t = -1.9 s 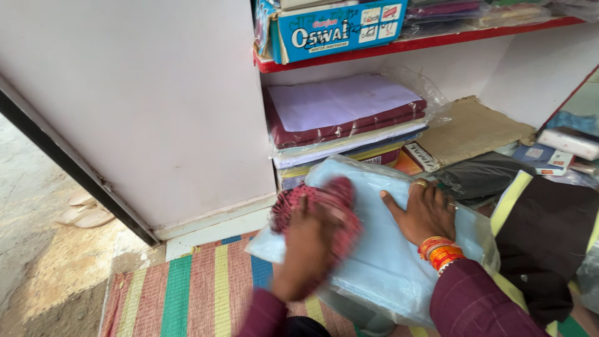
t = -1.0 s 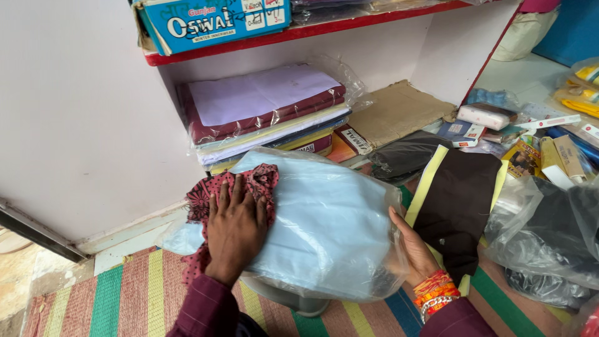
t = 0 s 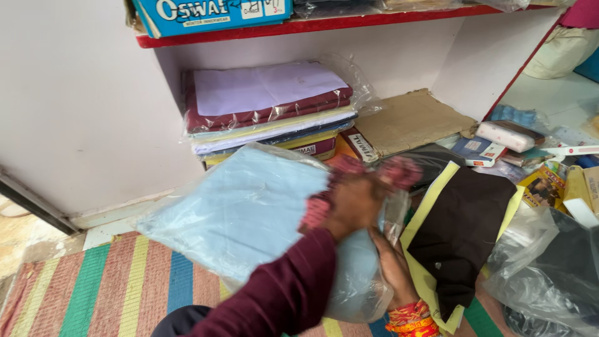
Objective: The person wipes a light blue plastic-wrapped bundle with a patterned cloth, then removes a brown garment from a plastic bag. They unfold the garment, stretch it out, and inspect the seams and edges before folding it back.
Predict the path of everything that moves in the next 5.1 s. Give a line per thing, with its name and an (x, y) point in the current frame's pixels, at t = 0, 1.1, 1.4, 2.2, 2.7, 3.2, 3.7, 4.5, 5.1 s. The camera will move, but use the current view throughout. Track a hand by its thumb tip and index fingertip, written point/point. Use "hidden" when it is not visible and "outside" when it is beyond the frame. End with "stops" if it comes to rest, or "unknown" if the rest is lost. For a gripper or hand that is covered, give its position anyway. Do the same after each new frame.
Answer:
light blue plastic-wrapped bundle: (267, 225) (282, 219) (281, 230) (274, 214) (268, 222) (252, 228) (254, 167) (264, 191) (269, 205)
pink patterned cloth: (351, 183) (360, 298) (237, 236) (260, 209) (266, 214) (282, 239) (171, 112) (293, 188) (261, 156)
left hand: (379, 191)/(383, 192) (381, 322)/(384, 297) (250, 229)/(248, 230) (262, 198)/(259, 198) (273, 198)/(265, 204) (294, 272)/(290, 231) (162, 135)/(155, 117) (286, 191)/(281, 158) (273, 174)/(264, 142)
right hand: (379, 234)/(370, 225) (392, 253)/(381, 235) (365, 257)/(360, 241) (410, 236)/(383, 213) (336, 260)/(375, 205) (325, 236)/(339, 217) (333, 129)/(333, 129) (358, 203)/(354, 195) (335, 214)/(365, 189)

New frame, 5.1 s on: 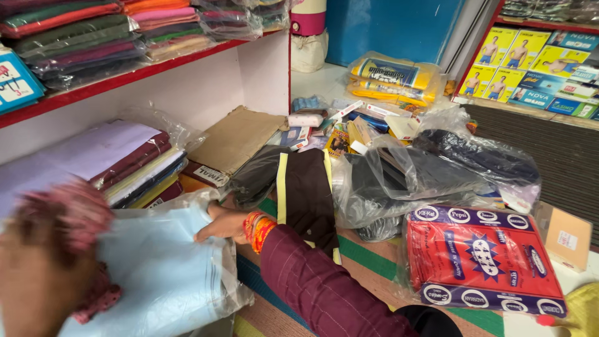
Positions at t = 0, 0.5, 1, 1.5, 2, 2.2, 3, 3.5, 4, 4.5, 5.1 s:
light blue plastic-wrapped bundle: (126, 271) (93, 284) (86, 283) (104, 282) (101, 289) (101, 289) (96, 288) (108, 284) (102, 282) (83, 288) (100, 286)
pink patterned cloth: (75, 229) (154, 267) (130, 232) (73, 252) (115, 261) (41, 261) (94, 263) (44, 287) (46, 278) (134, 228) (117, 250)
left hand: (100, 238)/(72, 215) (197, 270)/(178, 241) (152, 243)/(139, 219) (92, 250)/(74, 219) (64, 264)/(89, 249) outside/(20, 241) (132, 250)/(112, 228) (79, 258)/(55, 240) (83, 260)/(57, 236) (127, 207)/(123, 196) (126, 242)/(123, 216)
right hand: (199, 239)/(219, 204) (192, 223)/(212, 191) (192, 224)/(208, 195) (192, 222)/(194, 193) (169, 209)/(192, 198) (167, 208)/(188, 195) (170, 233)/(165, 217) (164, 230)/(161, 213) (168, 225)/(164, 210) (171, 223)/(169, 200) (180, 222)/(179, 199)

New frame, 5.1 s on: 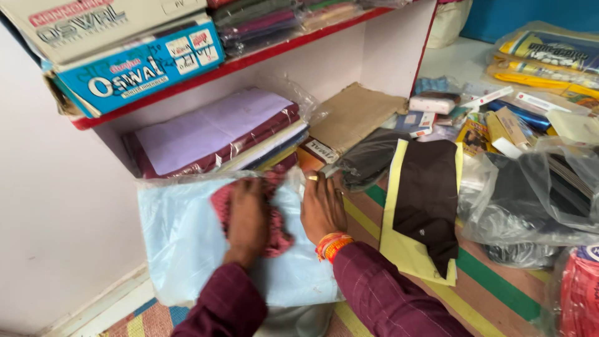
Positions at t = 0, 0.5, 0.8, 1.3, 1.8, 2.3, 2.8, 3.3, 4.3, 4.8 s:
light blue plastic-wrapped bundle: (239, 239) (248, 240) (252, 244) (234, 236) (225, 238) (235, 243) (228, 243) (242, 242) (280, 240) (263, 239)
pink patterned cloth: (253, 211) (204, 232) (188, 268) (265, 247) (212, 254) (229, 204) (245, 192) (199, 199) (191, 233) (148, 241)
left hand: (260, 205)/(261, 181) (197, 216)/(183, 212) (182, 255)/(183, 238) (294, 265)/(285, 234) (255, 259)/(241, 231) (274, 198)/(267, 165) (272, 194)/(274, 173) (203, 187)/(194, 185) (208, 236)/(206, 238) (167, 227)/(161, 229)
right hand: (308, 197)/(311, 175) (282, 200)/(304, 178) (285, 200)/(306, 177) (288, 195)/(309, 176) (291, 195)/(308, 174) (300, 198)/(313, 175) (309, 200)/(309, 176) (307, 203)/(311, 190) (336, 196)/(350, 175) (346, 184)/(365, 165)

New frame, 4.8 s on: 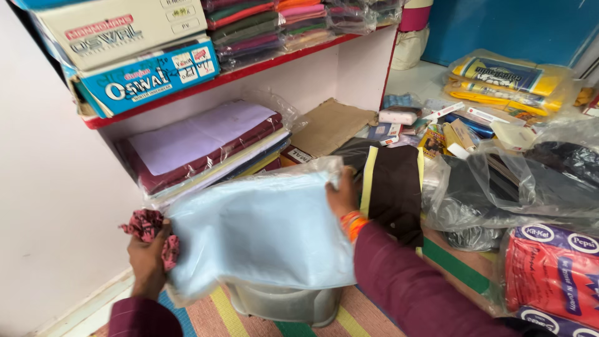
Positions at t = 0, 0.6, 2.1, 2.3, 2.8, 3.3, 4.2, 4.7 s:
light blue plastic-wrapped bundle: (257, 229) (312, 233) (294, 255) (291, 252) (295, 231) (300, 224) (299, 226) (294, 228)
pink patterned cloth: (152, 234) (211, 247) (195, 268) (199, 250) (235, 227) (252, 224) (327, 177) (341, 173)
left hand: (170, 221)/(163, 224) (191, 205)/(196, 219) (226, 266)/(209, 221) (229, 244)/(214, 231) (254, 222)/(245, 224) (265, 228)/(242, 218) (310, 197)/(299, 180) (312, 190)/(303, 177)
right hand: (328, 179)/(343, 162) (389, 204)/(381, 203) (279, 251)/(272, 226) (360, 213)/(362, 211) (338, 179)/(336, 169) (326, 178)/(347, 147) (320, 200)/(330, 191) (371, 216)/(377, 207)

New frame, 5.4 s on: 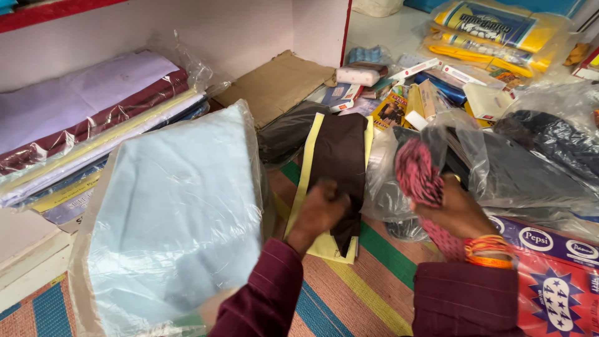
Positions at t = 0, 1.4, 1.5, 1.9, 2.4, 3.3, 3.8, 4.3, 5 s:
pink patterned cloth: (423, 187) (366, 272) stops
dark brown garment: (337, 168) (337, 206) (338, 205) (314, 213) (238, 191) (235, 155) (228, 223) (219, 228) (201, 239)
left hand: (349, 198)/(336, 183) (300, 271)/(286, 246) (292, 234)/(279, 215) (268, 144)/(287, 153) (148, 77)/(155, 38) (35, 195)/(111, 146) (154, 199)/(131, 175) (131, 195)/(135, 183) (109, 192)/(124, 177)
right hand: (410, 205)/(436, 176) (387, 166)/(367, 156) (387, 168)/(369, 155) (343, 220)/(328, 185) (242, 125)/(275, 100) outside (245, 124)/(262, 115) (223, 138)/(235, 115) (172, 178)/(190, 158)

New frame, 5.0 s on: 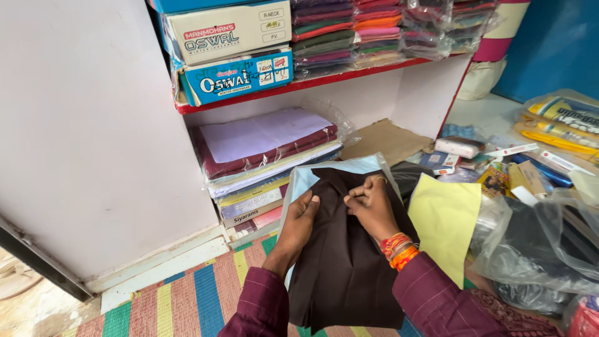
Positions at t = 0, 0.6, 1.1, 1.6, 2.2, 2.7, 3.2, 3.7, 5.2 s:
dark brown garment: (344, 253) (367, 247) (363, 265) (371, 258) (386, 250) (373, 254) (368, 258) (360, 267) (370, 291)
left hand: (316, 199)/(312, 192) (268, 194)/(278, 190) (296, 209)/(288, 212) (305, 175)/(287, 192) (304, 149)/(299, 161) (323, 174)/(306, 176) (281, 172)/(272, 174) (455, 252)/(435, 245) (385, 203)/(388, 204)
right hand: (348, 198)/(364, 186) (474, 190)/(449, 190) (455, 217)/(448, 209) (468, 200)/(469, 196) (505, 173)/(493, 163) (472, 171)/(471, 166) (494, 193)/(477, 187) (454, 196)/(446, 193) (414, 231)/(405, 228)

